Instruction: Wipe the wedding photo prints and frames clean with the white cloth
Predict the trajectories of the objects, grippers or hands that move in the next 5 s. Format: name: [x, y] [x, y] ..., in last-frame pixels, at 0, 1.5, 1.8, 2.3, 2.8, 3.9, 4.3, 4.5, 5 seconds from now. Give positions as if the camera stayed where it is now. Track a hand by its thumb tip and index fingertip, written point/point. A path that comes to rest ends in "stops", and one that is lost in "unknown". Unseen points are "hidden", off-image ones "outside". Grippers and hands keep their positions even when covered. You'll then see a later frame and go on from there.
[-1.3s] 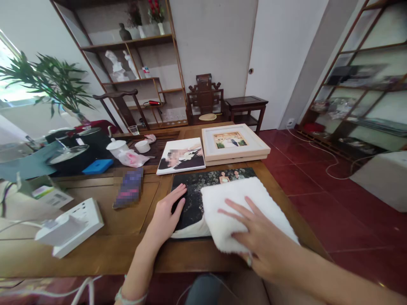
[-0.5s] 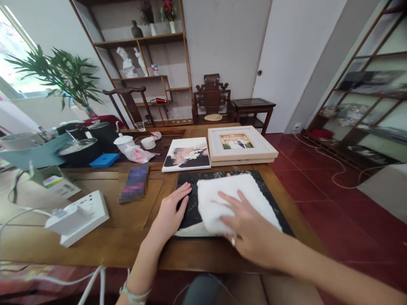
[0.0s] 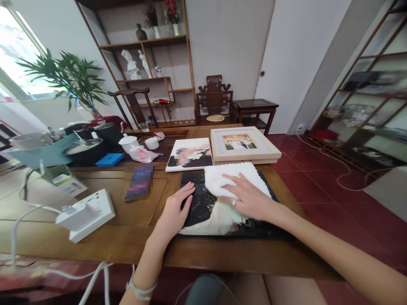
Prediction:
white fluffy cloth: [234, 182] [235, 228] [223, 212] [230, 208] [207, 175] [253, 215] [252, 178] [260, 209] [249, 184]
right hand: [222, 198]/[216, 192] [229, 276]/[214, 264] [212, 249]/[201, 241] [232, 235]/[218, 229] [190, 176]/[186, 171] [254, 249]/[236, 238] [253, 197]/[242, 192] [270, 243]/[251, 242] [247, 208]/[237, 202]

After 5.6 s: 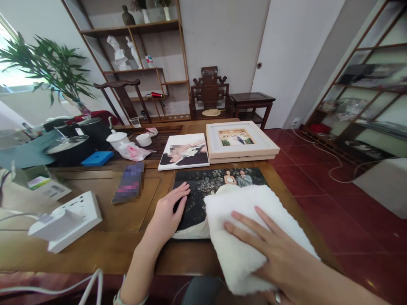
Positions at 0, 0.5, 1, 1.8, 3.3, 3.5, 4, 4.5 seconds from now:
white fluffy cloth: [254, 236] [239, 179] [233, 215] [229, 223] [202, 177] [212, 177] [254, 176] [260, 213]
right hand: [269, 292]/[249, 285] [226, 194]/[219, 189] [231, 256]/[216, 247] [222, 270]/[210, 255] [187, 177]/[183, 178] [199, 180]/[195, 181] [252, 198]/[245, 189] [274, 254]/[251, 249]

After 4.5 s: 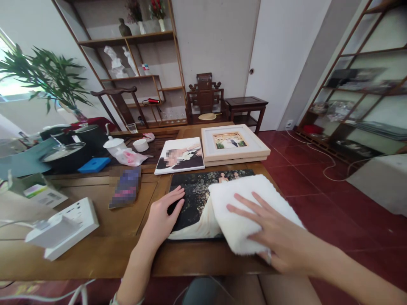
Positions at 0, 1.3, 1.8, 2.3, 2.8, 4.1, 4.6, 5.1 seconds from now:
white fluffy cloth: [251, 212] [243, 208] [235, 174] [239, 214] [228, 175] [228, 233] [212, 181] [226, 213]
right hand: [264, 251]/[242, 247] [253, 242]/[231, 234] [235, 192]/[222, 187] [246, 256]/[230, 250] [228, 194]/[214, 187] [225, 290]/[213, 272] [205, 202]/[193, 194] [222, 248]/[210, 241]

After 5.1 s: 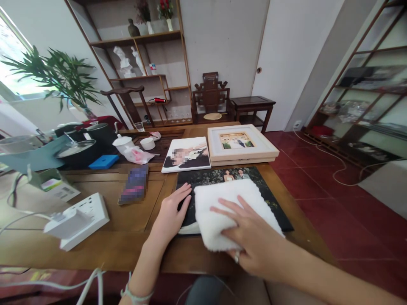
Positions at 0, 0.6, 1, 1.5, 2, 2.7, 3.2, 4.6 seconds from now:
white fluffy cloth: [234, 213] [223, 227] [223, 179] [231, 177] [253, 221] [251, 192] [250, 187] [234, 222]
right hand: [231, 248]/[217, 240] [237, 264]/[204, 261] [217, 190]/[207, 188] [228, 185]/[217, 186] [269, 263]/[242, 258] [263, 219]/[242, 216] [257, 210]/[237, 204] [237, 267]/[218, 255]

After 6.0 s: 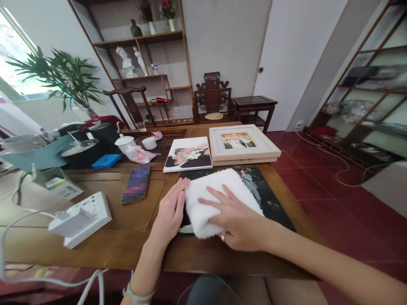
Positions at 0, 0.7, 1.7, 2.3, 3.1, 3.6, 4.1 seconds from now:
white fluffy cloth: [221, 201] [223, 179] [262, 193] [250, 173] [243, 179] [242, 229] [229, 178]
left hand: [184, 193]/[190, 181] [193, 198]/[197, 192] stops
right hand: [224, 233]/[204, 227] [215, 194]/[206, 190] [264, 220]/[253, 218] [244, 186]/[237, 182] [242, 198]/[231, 193] [248, 278]/[231, 266] [222, 198]/[210, 191]

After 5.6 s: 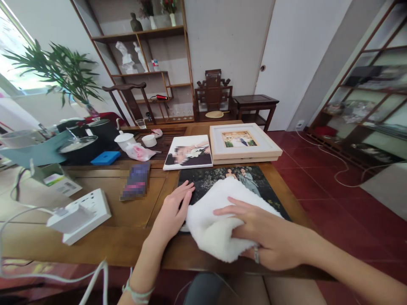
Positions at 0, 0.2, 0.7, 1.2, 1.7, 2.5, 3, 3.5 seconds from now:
white fluffy cloth: [228, 218] [240, 192] [209, 174] [258, 177] [256, 207] [248, 222] [252, 176] [239, 195]
right hand: [242, 253]/[221, 247] [242, 212]/[231, 203] [191, 176]/[188, 168] [254, 183]/[246, 175] [266, 242]/[250, 238] [259, 265]/[236, 258] [250, 195]/[238, 190] [240, 222]/[226, 213]

